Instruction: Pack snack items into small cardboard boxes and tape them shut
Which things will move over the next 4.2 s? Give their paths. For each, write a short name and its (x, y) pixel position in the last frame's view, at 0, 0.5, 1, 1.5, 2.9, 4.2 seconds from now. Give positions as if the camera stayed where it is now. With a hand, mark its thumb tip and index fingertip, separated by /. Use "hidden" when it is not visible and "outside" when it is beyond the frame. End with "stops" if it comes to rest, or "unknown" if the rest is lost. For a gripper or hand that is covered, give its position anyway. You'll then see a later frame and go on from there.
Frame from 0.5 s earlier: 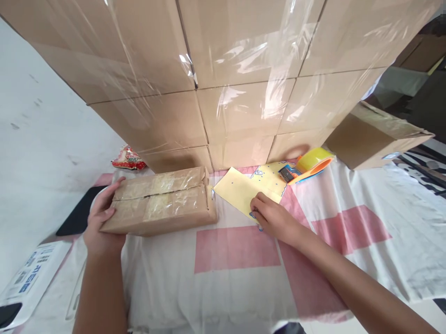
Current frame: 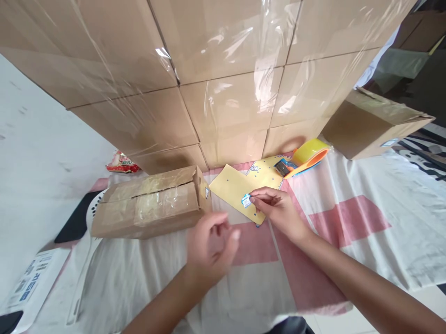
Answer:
small blue and white sticker: (246, 200) (244, 211) (245, 215) (243, 219) (254, 199) (254, 199)
left hand: (237, 222)/(229, 210) (238, 209)/(239, 217) (243, 221)/(244, 212) (238, 220)/(242, 222) (239, 218)/(241, 219) (195, 222)/(200, 213)
right hand: (249, 198)/(250, 198) (249, 213)/(250, 214) (246, 215)/(248, 221) (246, 223)/(249, 227) (248, 216)/(243, 218) (207, 207)/(198, 197)

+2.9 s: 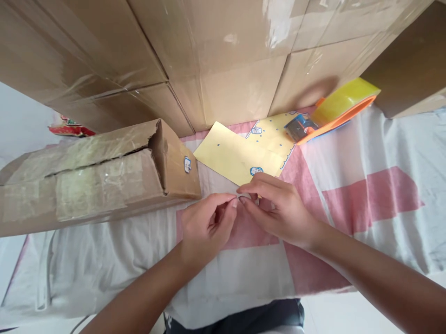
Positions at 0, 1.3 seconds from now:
left hand: (234, 201)/(237, 202) (158, 217)/(157, 208)
right hand: (247, 197)/(240, 201) (191, 184)/(177, 170)

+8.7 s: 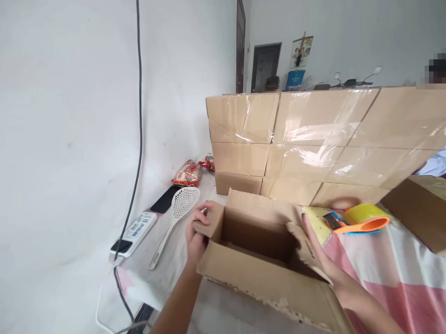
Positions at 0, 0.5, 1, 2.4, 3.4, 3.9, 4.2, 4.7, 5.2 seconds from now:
small cardboard box: (261, 255) (264, 246) (266, 240) (271, 235) (272, 235) (273, 235) (276, 234) (276, 234) (256, 212)
red snack bag: (187, 173) (189, 172) (171, 152) (268, 230) (259, 228) hidden hidden hidden hidden
left hand: (204, 225)/(201, 229) (202, 182)/(190, 168) (171, 156)/(156, 149) (250, 205)/(247, 190) (229, 233)/(221, 207) (235, 226)/(230, 208) (251, 239)/(257, 223) (267, 249)/(257, 225) (266, 227)/(258, 203)

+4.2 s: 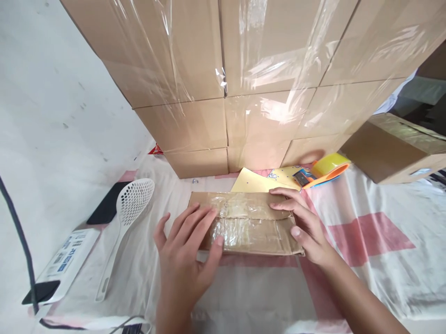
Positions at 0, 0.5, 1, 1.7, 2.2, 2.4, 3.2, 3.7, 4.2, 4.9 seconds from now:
small cardboard box: (242, 224) (244, 219) (218, 195) (216, 194) (216, 194) (217, 195) (212, 193) stops
orange tape dispenser with yellow roll: (323, 171) (323, 171) (326, 165) (321, 168) (327, 176) (329, 177) (323, 185) (323, 186) (326, 188) (341, 176)
left hand: (216, 233)/(220, 212) (238, 235)/(224, 209) (235, 209)/(222, 181) (244, 209)/(227, 181) (242, 210)/(230, 187) (240, 205)/(230, 183) (316, 204)/(315, 206) (324, 211)/(319, 213) (319, 223)/(320, 228) (313, 219)/(310, 229)
right hand: (291, 224)/(272, 208) (294, 209)/(281, 188) (329, 166)/(332, 162) (334, 162)/(332, 164) (326, 167)/(324, 167) (330, 169)/(327, 166) (330, 185)/(313, 183) (335, 177)/(319, 183) (339, 166)/(327, 172) (339, 168)/(329, 171)

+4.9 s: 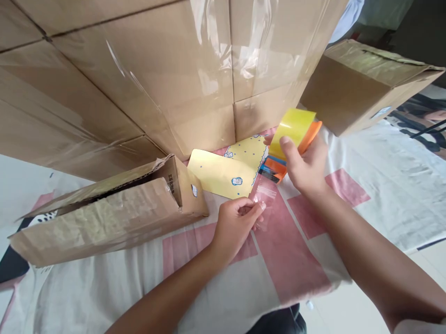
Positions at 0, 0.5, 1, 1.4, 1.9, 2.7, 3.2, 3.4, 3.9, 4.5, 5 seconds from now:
small cardboard box: (111, 213) (111, 213) (111, 213) (111, 213) (111, 213) (111, 213) (111, 213) (111, 213) (122, 222) (126, 219) (106, 231)
orange tape dispenser with yellow roll: (289, 144) (286, 160) (290, 177) (300, 144) (289, 150) (295, 149) stops
strip of clear tape: (263, 204) (262, 217) (255, 207) (260, 204) (261, 200) (233, 222) (209, 237) (195, 239) (161, 184) (174, 185) (149, 203)
left hand: (266, 204)/(265, 215) (267, 202)/(264, 215) (260, 201)/(254, 215) (263, 201)/(260, 211) (264, 201)/(262, 204) (221, 230)/(221, 217) (178, 253)/(172, 220) (103, 263)/(103, 245) (140, 231)/(87, 207) (133, 237)/(115, 215) (131, 241)/(115, 220)
right hand: (283, 134)/(276, 140) (304, 124)/(286, 134) (292, 129)/(281, 143) (317, 115)/(299, 125) (291, 132)/(294, 143) (249, 222)/(253, 212) (211, 250)/(216, 253) (178, 249)/(200, 259) (123, 174)/(136, 187) (129, 173)/(98, 116) (145, 283)/(112, 267)

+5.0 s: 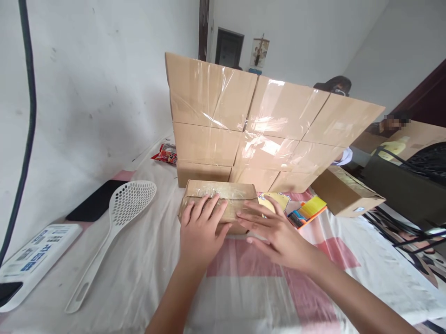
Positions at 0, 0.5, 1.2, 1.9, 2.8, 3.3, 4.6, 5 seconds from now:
small blue and white sticker: (268, 216) (268, 216) (265, 223) (261, 232) (259, 233) (264, 222) (270, 217) (270, 217)
small sticker backing scrap: hidden hidden hidden hidden hidden (251, 232) (259, 239) (259, 240)
left hand: (227, 218)/(227, 202) (222, 219)/(225, 204) (262, 260)/(270, 261) (261, 242)/(253, 241) (256, 241)/(259, 237) (246, 232)/(249, 236) (254, 238)/(258, 240) (254, 242)/(259, 241)
right hand: (251, 236)/(237, 222) (267, 217)/(265, 214) (271, 217)/(267, 214) (262, 231)/(261, 232) (261, 236)/(260, 244) (268, 223)/(271, 230) (261, 241)/(256, 245) (262, 239)/(256, 244)

